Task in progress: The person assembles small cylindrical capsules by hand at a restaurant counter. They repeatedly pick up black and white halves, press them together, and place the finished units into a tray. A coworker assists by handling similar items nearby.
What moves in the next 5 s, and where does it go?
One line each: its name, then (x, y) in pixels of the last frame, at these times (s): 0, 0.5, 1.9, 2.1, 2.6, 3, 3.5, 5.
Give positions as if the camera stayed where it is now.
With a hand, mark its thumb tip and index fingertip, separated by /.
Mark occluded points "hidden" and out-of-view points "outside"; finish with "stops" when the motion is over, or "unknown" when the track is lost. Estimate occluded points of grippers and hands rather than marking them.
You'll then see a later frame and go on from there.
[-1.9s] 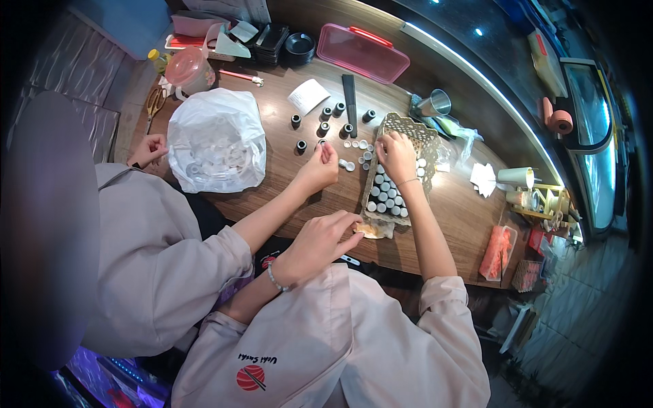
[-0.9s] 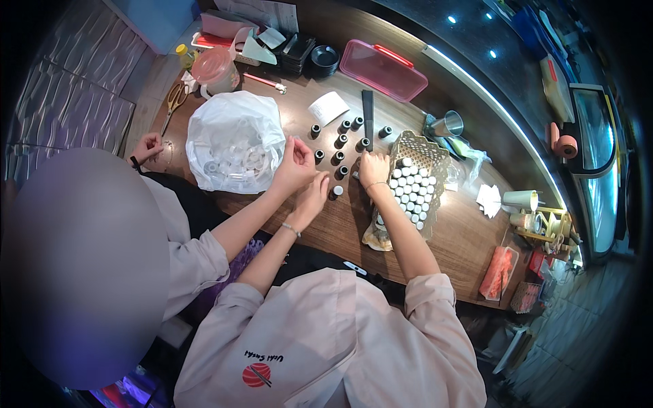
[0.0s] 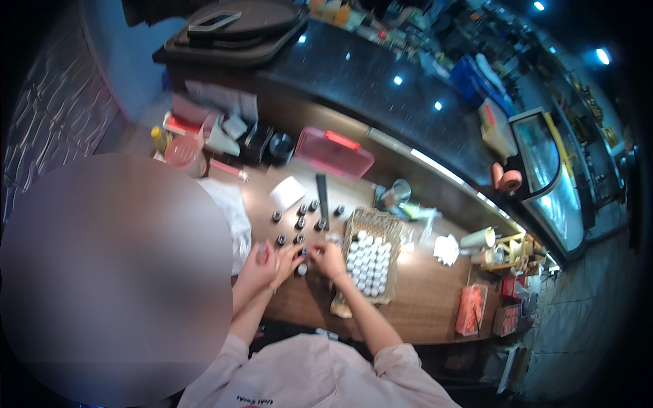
left hand: (257, 250)/(266, 244) (296, 264)/(297, 251) (296, 256)/(294, 249) (300, 257)/(300, 247) (301, 258)/(302, 246) (299, 256)/(299, 246) (287, 259)/(291, 253) (299, 258)/(297, 246)

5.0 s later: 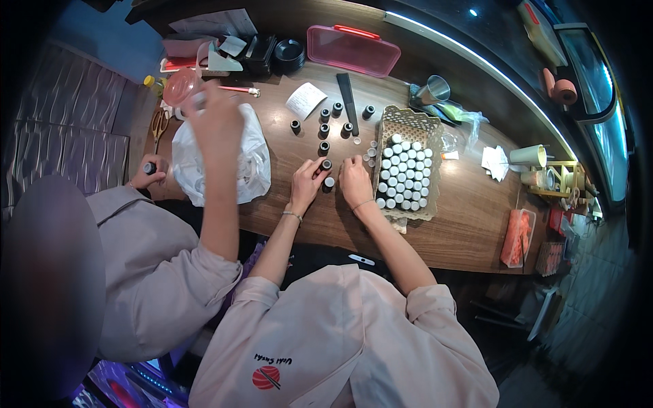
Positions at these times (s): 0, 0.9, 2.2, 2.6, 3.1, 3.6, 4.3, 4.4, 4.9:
small dark bottle: (324, 166) (317, 154) (328, 195) (313, 206) (329, 187) (336, 186) (338, 187) (340, 188) (314, 192)
stained crumpled tissue: (399, 224) (399, 224) (384, 223) (383, 227) (379, 209) (353, 213) (355, 203) (353, 207) (361, 210)
small white cap: hidden (354, 148) hidden (411, 240) (424, 214) hidden hidden hidden hidden
left hand: (329, 171)/(325, 158) (328, 171)/(317, 148) (340, 200)/(323, 187) (334, 200)/(313, 193) (349, 193)/(343, 173) (344, 190)/(341, 175) (344, 194)/(341, 174) (345, 194)/(342, 175) (334, 188)/(326, 181)
right hand: (343, 173)/(348, 166) (356, 159)/(362, 149) (404, 223)/(408, 227) (397, 231)/(399, 233) (403, 214)/(411, 216) (360, 216)/(367, 209) (360, 206)/(364, 198) (356, 207)/(359, 199) (376, 227)/(379, 222)

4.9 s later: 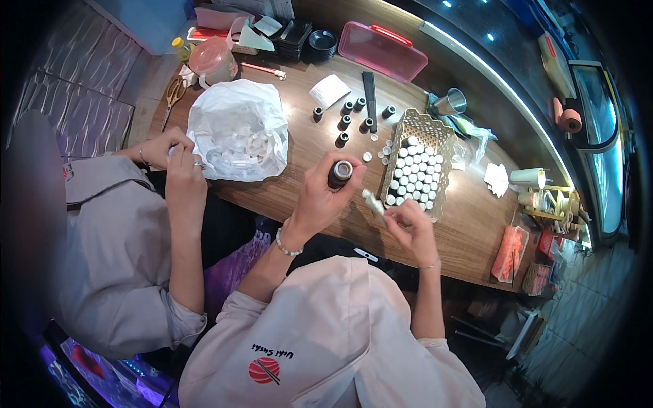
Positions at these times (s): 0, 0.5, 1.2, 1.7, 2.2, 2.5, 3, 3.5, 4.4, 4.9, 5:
small dark bottle: (340, 173) (352, 180) (358, 220) (374, 247) (395, 252) (406, 283) (415, 283) (426, 282) (428, 311) (433, 320) (436, 328)
stained crumpled tissue: (373, 203) (391, 228) stops
small white cap: hidden hidden hidden (405, 236) (416, 262) (423, 280) (431, 279) (439, 279) (439, 298) (446, 312) (450, 320)
left hand: (361, 172)/(353, 164) (369, 180)/(363, 174) (377, 217)/(369, 209) (392, 245)/(384, 237) (410, 263)/(403, 254) (427, 291)/(428, 275) (439, 321)/(446, 301) (445, 284)/(439, 270) (448, 323)/(431, 325) (449, 342)/(437, 337) (452, 350)/(438, 344)
right hand: (388, 220)/(391, 215) (419, 227)/(421, 222) (393, 198)/(379, 186) (405, 251)/(406, 232) (403, 280)/(400, 275) (420, 307)/(411, 305) (446, 330)/(433, 338) (442, 296)/(435, 294) (458, 300)/(432, 330) (459, 324)/(441, 341) (460, 333)/(443, 351)

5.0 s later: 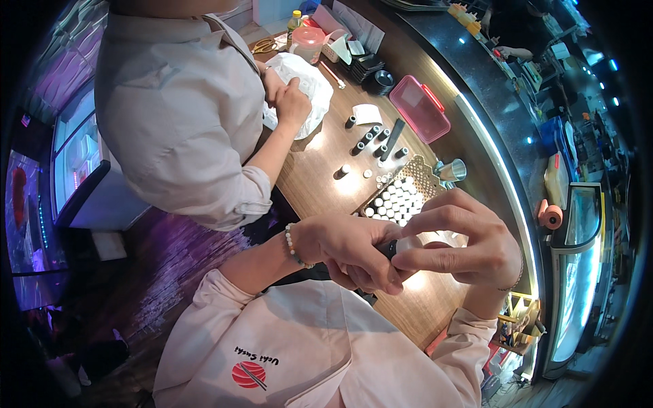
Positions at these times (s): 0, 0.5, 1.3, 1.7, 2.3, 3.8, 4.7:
small dark bottle: (392, 250) (400, 233) (392, 215) (403, 202) (410, 192) (413, 173) (413, 173)
small white cap: (408, 246) (417, 231) (403, 211) hidden hidden (413, 173) (413, 173)
left hand: (401, 290)/(387, 278) (418, 255)/(423, 239) (402, 227)/(403, 209) (375, 224)/(369, 217) (361, 225)/(359, 195) (411, 171)/(417, 169) (365, 184)/(369, 170)
right hand: (417, 264)/(399, 255) (422, 243)/(419, 223) (402, 227)/(413, 211) (370, 220)/(382, 236) (405, 197)/(411, 193) (417, 232)/(413, 230) (416, 228)/(412, 225)

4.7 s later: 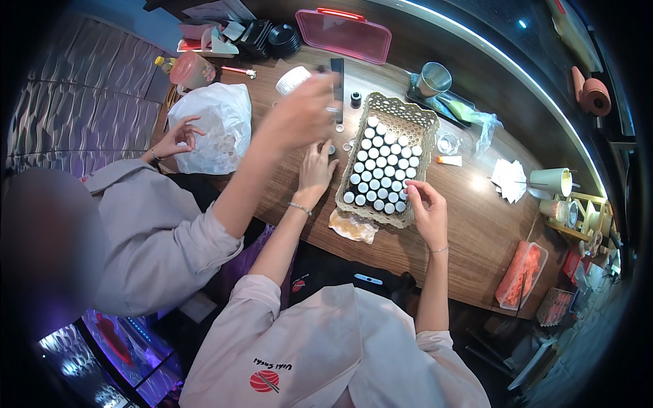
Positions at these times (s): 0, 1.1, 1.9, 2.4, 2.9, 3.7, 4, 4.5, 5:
small dark bottle: (301, 132) (301, 132) (301, 132) (301, 132) (300, 135) (298, 141) (301, 176) (305, 212) (306, 214)
small clear plastic stopper: hidden hidden (330, 185) (342, 204) (378, 205) (377, 207) (340, 211) (328, 206) (319, 202)
left hand: (337, 160)/(331, 142) (341, 161)/(342, 147) (332, 193)/(328, 182) (342, 219)/(339, 204) (305, 161)/(294, 160) (314, 139)/(303, 132) (317, 172)/(307, 164) (318, 206)/(311, 198) (321, 207)/(311, 201)
right hand: (411, 189)/(408, 185) (403, 196)/(399, 194) (374, 205)/(372, 199) (344, 208)/(345, 204) (380, 208)/(379, 204) (379, 210)/(380, 206) (342, 216)/(344, 209) (316, 212)/(318, 208) (319, 202)/(322, 200)

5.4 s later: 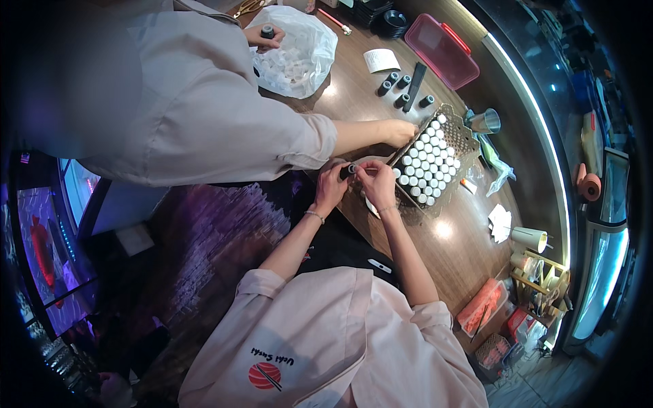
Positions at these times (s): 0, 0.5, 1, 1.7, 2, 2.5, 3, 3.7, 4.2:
small white cap: (379, 125) (379, 125) (379, 125) (379, 125) (379, 125) (379, 125) (381, 125) (370, 110) (394, 104)
right hand: (358, 168)/(361, 170) (355, 167)/(359, 169) (355, 167)/(361, 167) (354, 169)/(361, 168) (354, 168)/(360, 168) (365, 146)/(371, 144) (379, 135)/(382, 119) (368, 114)/(370, 104) (390, 107)/(392, 104)

